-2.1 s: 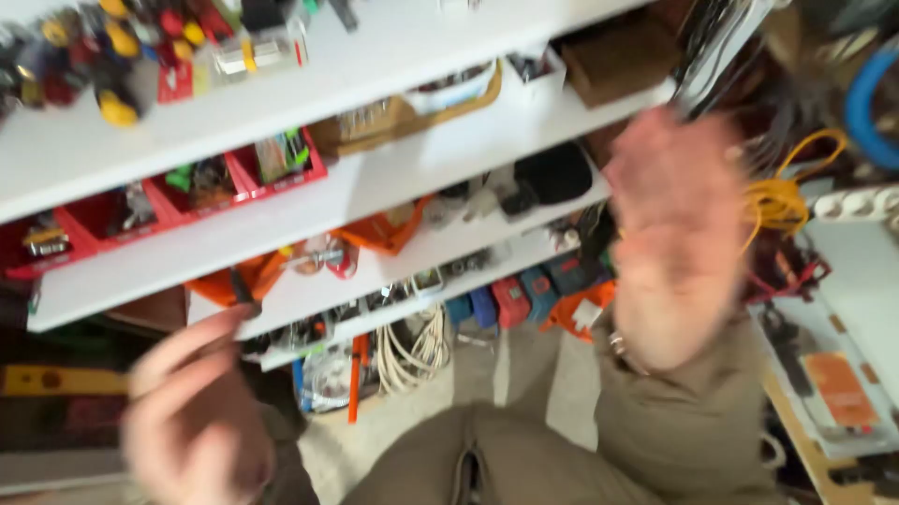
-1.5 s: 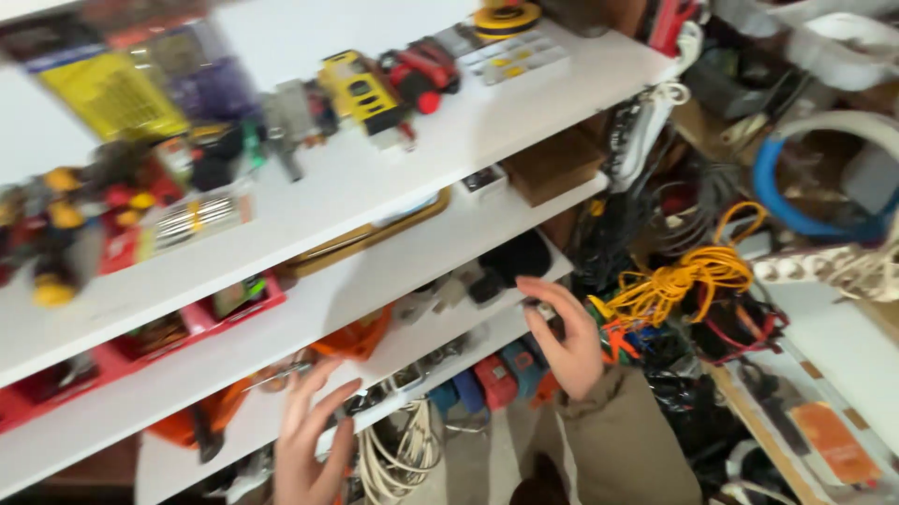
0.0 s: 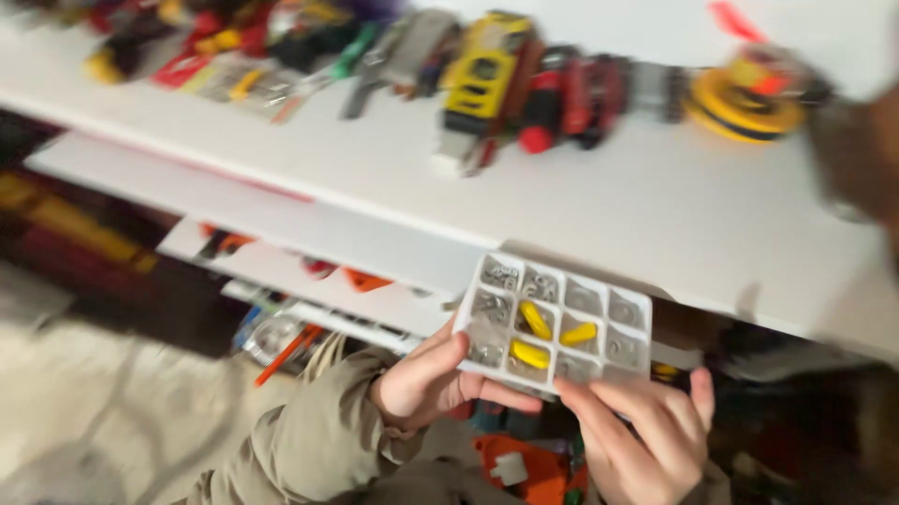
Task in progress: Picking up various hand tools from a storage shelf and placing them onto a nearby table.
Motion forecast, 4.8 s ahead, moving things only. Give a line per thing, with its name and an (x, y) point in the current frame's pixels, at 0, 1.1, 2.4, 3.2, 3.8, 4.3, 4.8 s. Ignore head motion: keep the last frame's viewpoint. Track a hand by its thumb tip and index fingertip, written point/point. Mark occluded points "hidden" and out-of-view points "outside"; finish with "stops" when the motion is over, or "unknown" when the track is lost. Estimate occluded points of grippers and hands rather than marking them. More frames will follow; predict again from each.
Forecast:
white compartment tray of washers: (556, 331) outside outside outside outside outside outside
left hand: (468, 333)/(519, 291) outside outside outside outside outside outside
right hand: (578, 388)/(563, 385) outside outside outside outside outside outside

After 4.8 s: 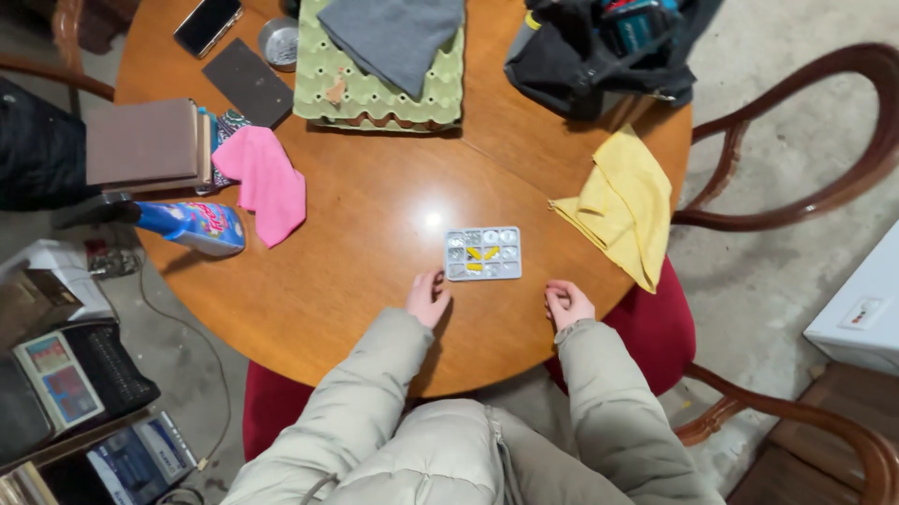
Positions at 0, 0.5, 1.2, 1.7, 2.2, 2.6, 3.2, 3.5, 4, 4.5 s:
left hand: (447, 291)/(442, 268) (459, 295)/(446, 264) (496, 290)/(495, 260) (468, 348)/(469, 330) (442, 463)/(448, 445) outside/(395, 486) outside outside outside outside
right hand: (548, 292)/(549, 283) (618, 325)/(613, 309) (612, 232)/(632, 208) (608, 340)/(603, 325) (634, 439)/(634, 407) (573, 433)/(565, 412) (513, 426)/(499, 408) (492, 434)/(481, 415) (495, 436)/(481, 417) (506, 434)/(493, 417)

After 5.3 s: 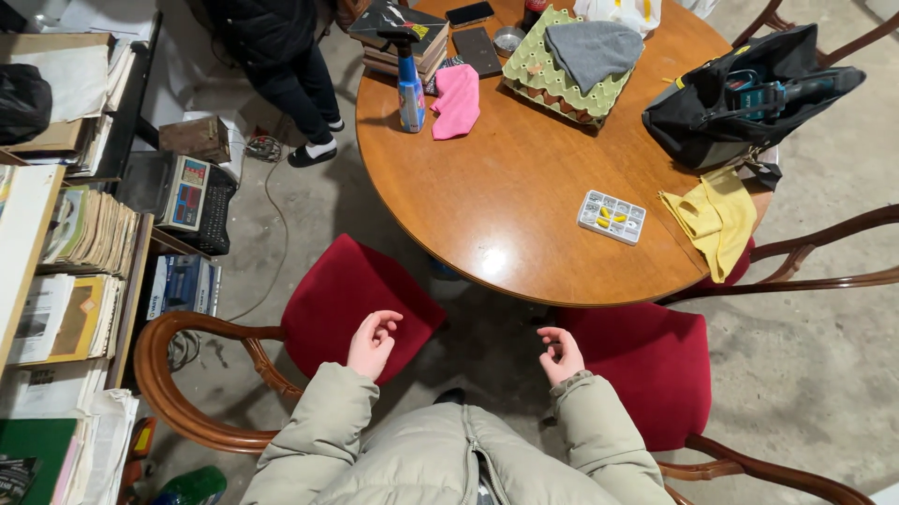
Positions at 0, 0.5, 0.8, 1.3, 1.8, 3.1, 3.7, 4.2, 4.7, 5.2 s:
left hand: (388, 342)/(399, 320) (385, 338)/(392, 320) (383, 340)/(396, 321) (385, 342)/(398, 320) (401, 274)/(398, 232) outside outside outside unknown
right hand: (544, 355)/(540, 333) (539, 350)/(536, 333) (542, 355)/(538, 335) (541, 353)/(538, 335) (544, 351)/(542, 333) (578, 504)/(588, 503) outside outside unknown

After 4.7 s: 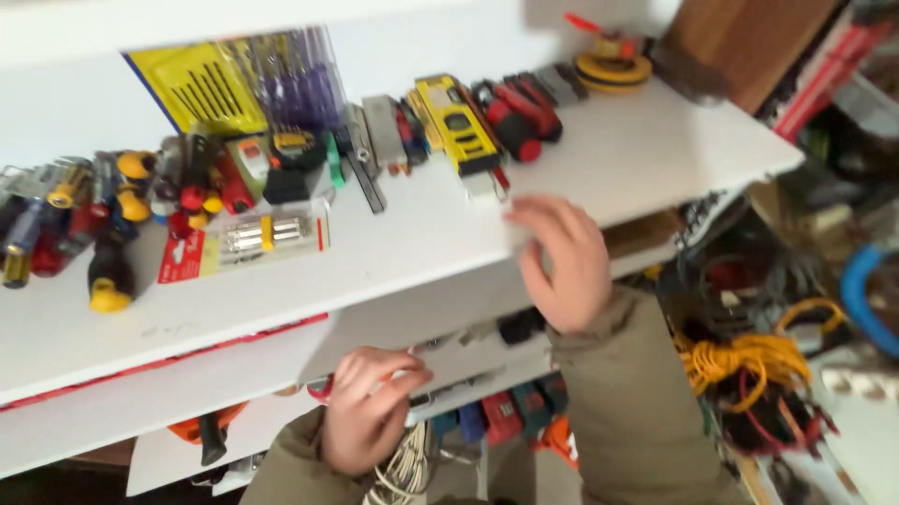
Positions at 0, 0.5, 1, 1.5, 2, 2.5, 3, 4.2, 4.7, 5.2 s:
yellow spirit level: (457, 123) (451, 113) (516, 176) outside outside hidden hidden hidden hidden hidden
left hand: (398, 388)/(426, 376) (427, 347)/(460, 336) (429, 362)/(439, 339) outside outside unknown
right hand: (527, 236)/(506, 215) (441, 168)/(480, 118) (562, 249)/(604, 176) outside outside outside unknown

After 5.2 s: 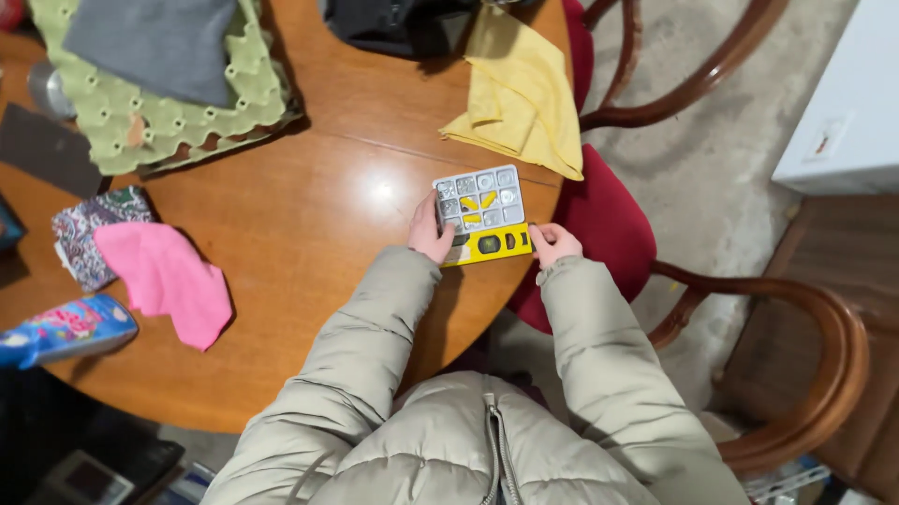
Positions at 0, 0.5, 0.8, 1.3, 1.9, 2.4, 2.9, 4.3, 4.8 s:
left hand: (452, 224)/(435, 189) (469, 269)/(473, 241) (653, 436)/(682, 432) outside outside outside outside outside outside
right hand: (530, 229)/(534, 231) (601, 309)/(596, 297) (712, 481)/(709, 466) outside outside outside outside outside outside

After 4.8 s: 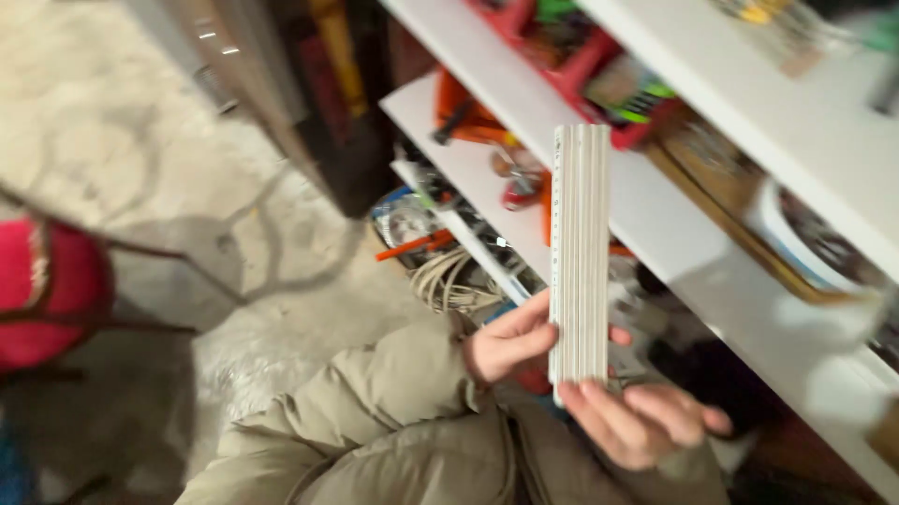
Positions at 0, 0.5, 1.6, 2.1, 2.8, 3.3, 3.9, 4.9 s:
white folding ruler: (580, 260) (227, 318) outside outside outside outside outside hidden
left hand: (552, 335)/(597, 300) (247, 380)/(271, 325) outside outside outside outside outside outside/(5, 257)
right hand: (567, 389)/(571, 388) (343, 343)/(342, 326) outside outside outside outside outside (58, 298)/(73, 276)

